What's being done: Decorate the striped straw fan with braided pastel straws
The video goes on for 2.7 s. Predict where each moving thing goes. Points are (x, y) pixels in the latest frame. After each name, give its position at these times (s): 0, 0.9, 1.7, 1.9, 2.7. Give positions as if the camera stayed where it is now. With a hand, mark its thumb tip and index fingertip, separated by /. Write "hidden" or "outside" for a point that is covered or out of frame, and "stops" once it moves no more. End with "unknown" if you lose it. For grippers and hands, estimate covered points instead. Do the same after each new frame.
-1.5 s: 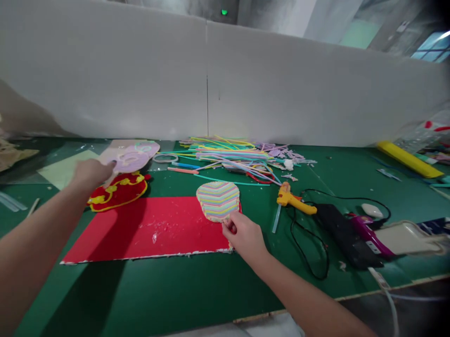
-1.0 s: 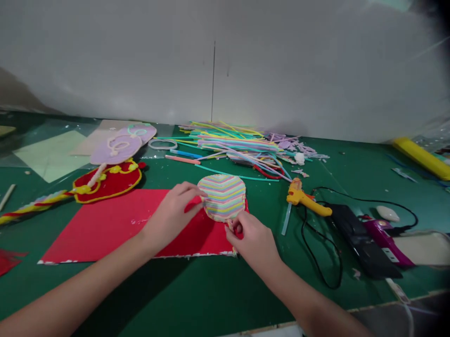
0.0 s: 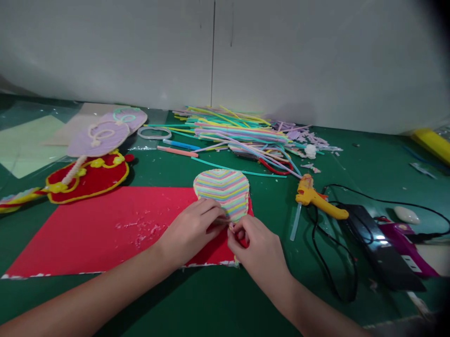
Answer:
striped pastel fan with braided handle: (222, 193) (213, 201) (200, 182) (193, 178) (182, 169)
orange hot glue gun: (316, 198) (316, 198) (320, 199) (311, 198) (323, 180)
left hand: (224, 226)/(227, 219) (211, 202)/(219, 198) (215, 209)/(209, 187) (208, 204)/(202, 184) (193, 193)/(190, 183)
right hand: (236, 232)/(238, 239) (243, 238)/(245, 243) (337, 207)/(332, 196) (320, 210)/(319, 195) (329, 186)/(329, 178)

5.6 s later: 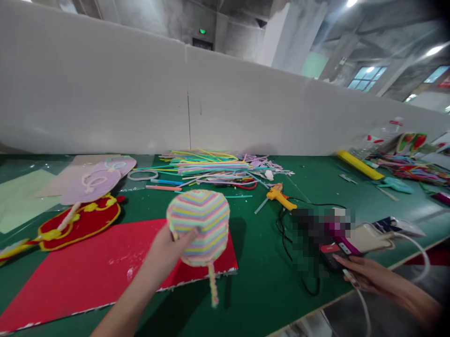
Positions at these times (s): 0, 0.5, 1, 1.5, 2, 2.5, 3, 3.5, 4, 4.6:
striped pastel fan with braided handle: (199, 226) (211, 228) stops
scissors with red and yellow handles: (241, 184) (241, 184) (241, 184) (241, 184) (241, 184) (235, 185) (254, 162) (280, 158) (270, 180) (258, 185)
left hand: (197, 228)/(195, 220) (214, 226)/(206, 222) (205, 197)/(207, 193) (215, 183)/(215, 181) (211, 179)/(213, 180) (210, 176)/(212, 178) (211, 176)/(211, 178) (208, 177)/(213, 176) (221, 183)/(221, 182) (244, 174)/(241, 185)

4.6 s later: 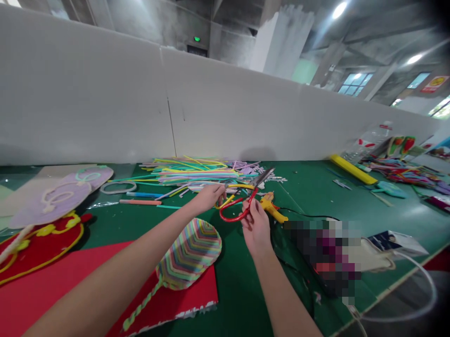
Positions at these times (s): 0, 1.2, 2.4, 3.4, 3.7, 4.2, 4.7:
striped pastel fan with braided handle: (190, 254) (195, 251) (186, 218) (209, 199) (184, 231) (161, 219) (155, 219)
scissors with red and yellow handles: (246, 198) (249, 211) (227, 220) (251, 213) (213, 247) (235, 216) (217, 224)
left hand: (228, 186)/(225, 199) (182, 252)/(173, 242) (169, 241)/(161, 233) (148, 225)/(181, 238) (145, 232)/(177, 225) (153, 234)/(152, 216) (149, 237)/(145, 217)
right hand: (253, 201)/(248, 203) (243, 210)/(240, 217) (210, 231)/(216, 227) (224, 222)/(231, 220) (218, 242)/(205, 240) (224, 221)/(230, 221) (211, 231)/(222, 232)

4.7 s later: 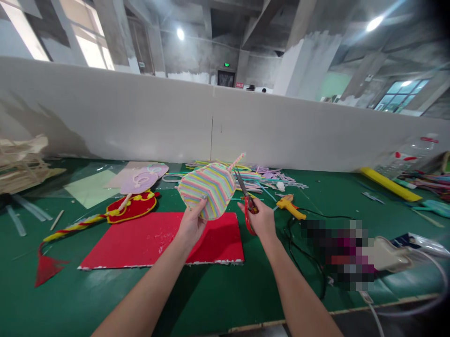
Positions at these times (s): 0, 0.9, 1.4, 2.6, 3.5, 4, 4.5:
striped pastel fan with braided handle: (207, 191) (203, 190) (204, 189) (205, 190) (231, 222) (222, 223) (216, 215)
scissors with red and yellow handles: (247, 201) (244, 199) (243, 199) (239, 200) (262, 196) (239, 200) (236, 205)
left hand: (206, 200)/(202, 189) (205, 198)/(198, 189) (206, 198)/(200, 189) (208, 199)/(203, 190) (214, 206)/(223, 206) (223, 200)/(225, 205) (219, 198)/(218, 206)
right hand: (242, 205)/(249, 209) (241, 206)/(249, 209) (240, 206)/(249, 210) (240, 206)/(246, 212) (250, 202)/(256, 202) (239, 213)/(244, 210) (245, 218)/(245, 214)

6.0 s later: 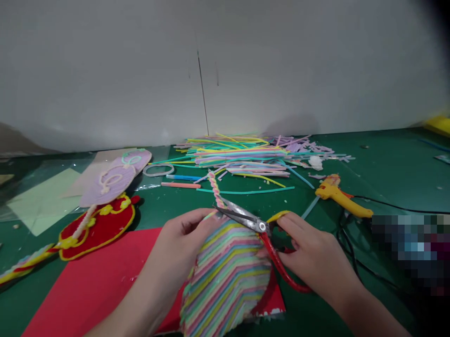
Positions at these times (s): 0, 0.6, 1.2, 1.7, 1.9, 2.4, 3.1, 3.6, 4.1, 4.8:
striped pastel fan with braided handle: (225, 273) (223, 275) (227, 264) (236, 254) (239, 255) (238, 270) (235, 289) (235, 289) (245, 331) (251, 323)
scissors with red and yellow handles: (264, 229) (261, 230) (282, 224) (277, 207) stops
left hand: (225, 214)/(227, 213) (225, 213)/(226, 213) (222, 209)/(224, 205) (225, 213)/(229, 207) (227, 214)/(231, 208) (233, 216)/(233, 219) (207, 195)/(217, 197) (212, 198)/(218, 200) (241, 223)/(242, 225) (234, 219)/(247, 222)
right hand: (273, 242)/(276, 233) (268, 244)/(278, 243) (273, 234)/(284, 238) (283, 216)/(290, 213) (286, 213)/(285, 210) (253, 248)/(240, 237) (248, 260)/(234, 251) (248, 260)/(235, 250) (239, 272)/(246, 285) (243, 263)/(255, 281)

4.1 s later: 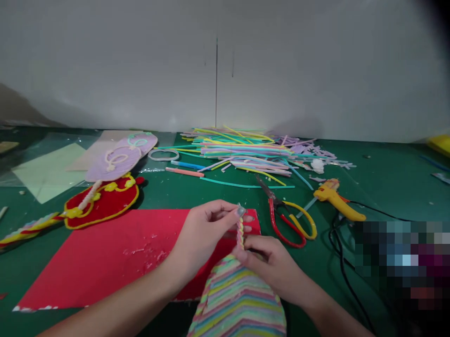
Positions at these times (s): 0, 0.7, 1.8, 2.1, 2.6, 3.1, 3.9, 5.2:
striped pastel fan with braided handle: (238, 301) (244, 296) (246, 297) (248, 301) (250, 303) (251, 299) (279, 230) (224, 201)
scissors with red and yellow handles: (278, 205) (278, 205) (278, 205) (278, 205) (278, 205) (278, 205) (278, 205) (292, 209)
left hand: (243, 210)/(243, 212) (236, 206)/(247, 210) (241, 211)/(246, 214) (241, 214)/(242, 213) (242, 216)/(240, 216) (240, 211)/(240, 213) (185, 233)/(201, 244) (223, 251)/(213, 218)
right hand: (236, 253)/(240, 266) (240, 246)/(249, 263) (241, 249)/(253, 269) (239, 253)/(251, 271) (240, 256)/(250, 273) (240, 251)/(252, 269) (321, 227)/(311, 211) (305, 225)/(300, 214)

